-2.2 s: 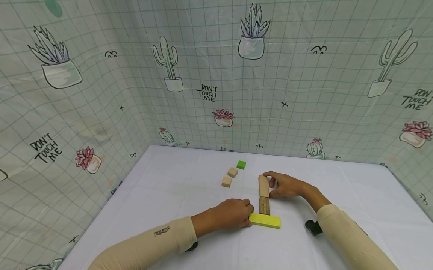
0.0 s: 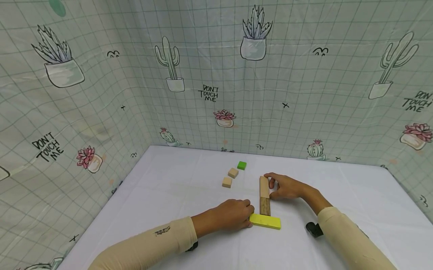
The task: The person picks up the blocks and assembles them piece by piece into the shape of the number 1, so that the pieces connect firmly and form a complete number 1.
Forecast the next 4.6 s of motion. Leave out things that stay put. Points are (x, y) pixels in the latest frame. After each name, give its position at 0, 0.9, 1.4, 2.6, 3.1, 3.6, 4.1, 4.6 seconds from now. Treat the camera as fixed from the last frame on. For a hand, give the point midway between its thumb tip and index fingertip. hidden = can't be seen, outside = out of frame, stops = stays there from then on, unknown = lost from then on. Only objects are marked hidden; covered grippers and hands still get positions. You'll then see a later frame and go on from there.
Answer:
right hand: (267, 185) (267, 185) (267, 185) (272, 179) (269, 173) (262, 169) (257, 167) (253, 166)

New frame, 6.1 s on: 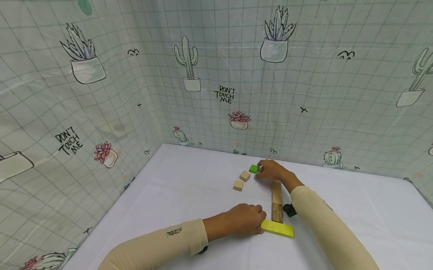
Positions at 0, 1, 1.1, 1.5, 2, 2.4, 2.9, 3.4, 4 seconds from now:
small green block: (254, 169) (254, 169) (254, 169) (256, 170) (257, 170) (259, 171) (263, 171) (265, 171) (268, 172)
right hand: (257, 170) (256, 170) (256, 170) (257, 171) (259, 171) (262, 171) (265, 171) (267, 172) (271, 173)

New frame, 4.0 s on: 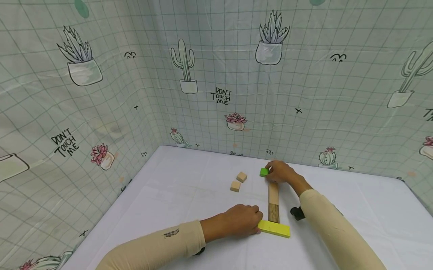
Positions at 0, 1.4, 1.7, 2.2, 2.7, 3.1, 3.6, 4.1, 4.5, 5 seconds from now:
small green block: (265, 173) (270, 174) (272, 174) (274, 175) (275, 176) stops
right hand: (267, 173) (272, 175) (274, 176) (275, 177) (276, 177) stops

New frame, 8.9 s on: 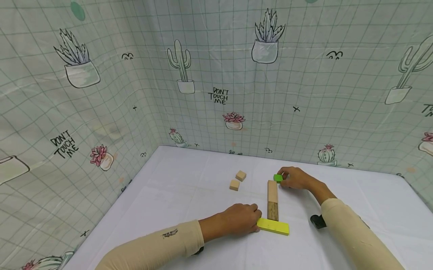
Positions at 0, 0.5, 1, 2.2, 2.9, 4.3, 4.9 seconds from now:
left hand: (258, 222) (259, 222) (260, 215) (240, 173) (241, 175) (242, 175) (245, 175)

